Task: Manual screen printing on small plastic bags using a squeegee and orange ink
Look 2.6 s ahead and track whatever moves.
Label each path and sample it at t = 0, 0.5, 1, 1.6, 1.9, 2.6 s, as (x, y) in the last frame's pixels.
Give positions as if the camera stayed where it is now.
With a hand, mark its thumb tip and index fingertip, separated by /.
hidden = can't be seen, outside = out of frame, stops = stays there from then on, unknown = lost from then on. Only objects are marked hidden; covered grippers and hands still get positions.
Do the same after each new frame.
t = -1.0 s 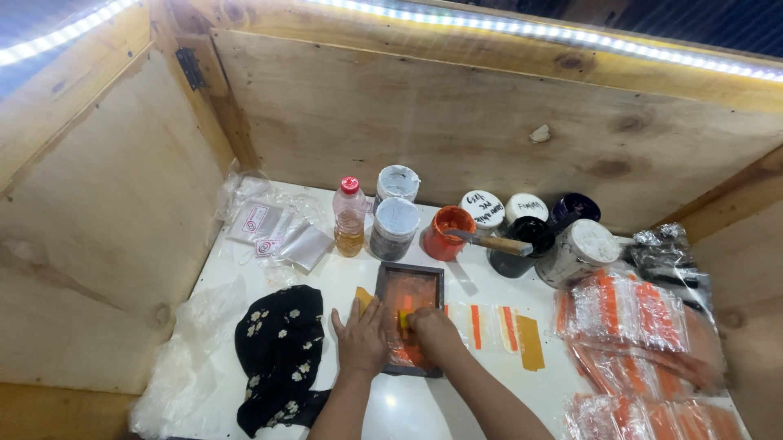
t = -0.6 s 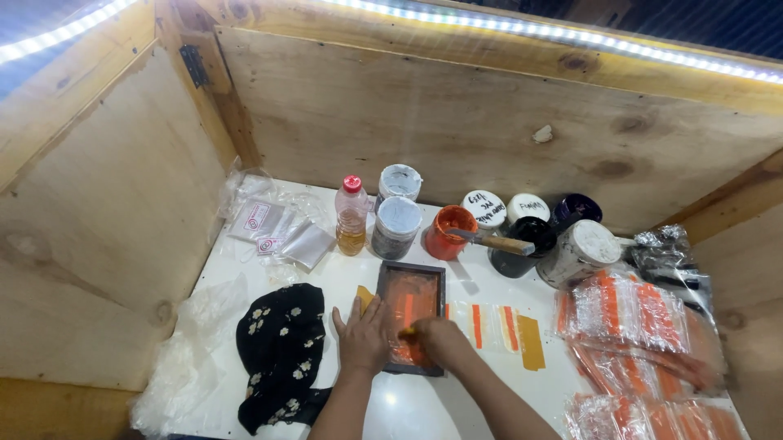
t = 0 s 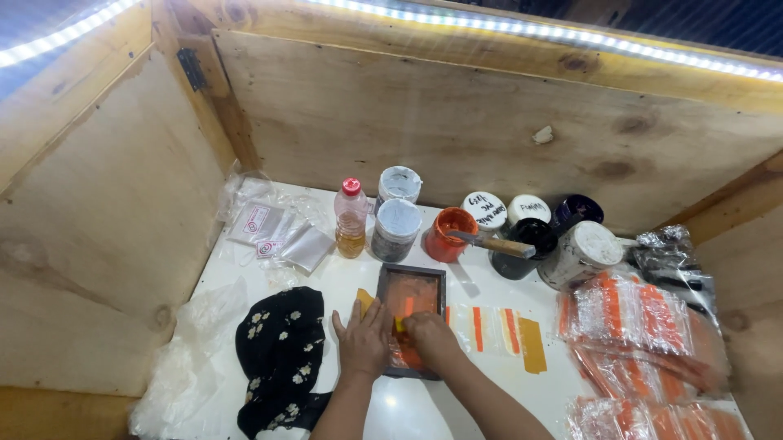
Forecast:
small yellow squeegee: (400, 324) (410, 285) (406, 317) (407, 342) (427, 293) (417, 337)
right hand: (410, 341)/(409, 336) (408, 290)/(409, 289) (417, 337)/(412, 331) (415, 350)/(410, 343) (435, 295)/(431, 291) (430, 347)/(425, 346)

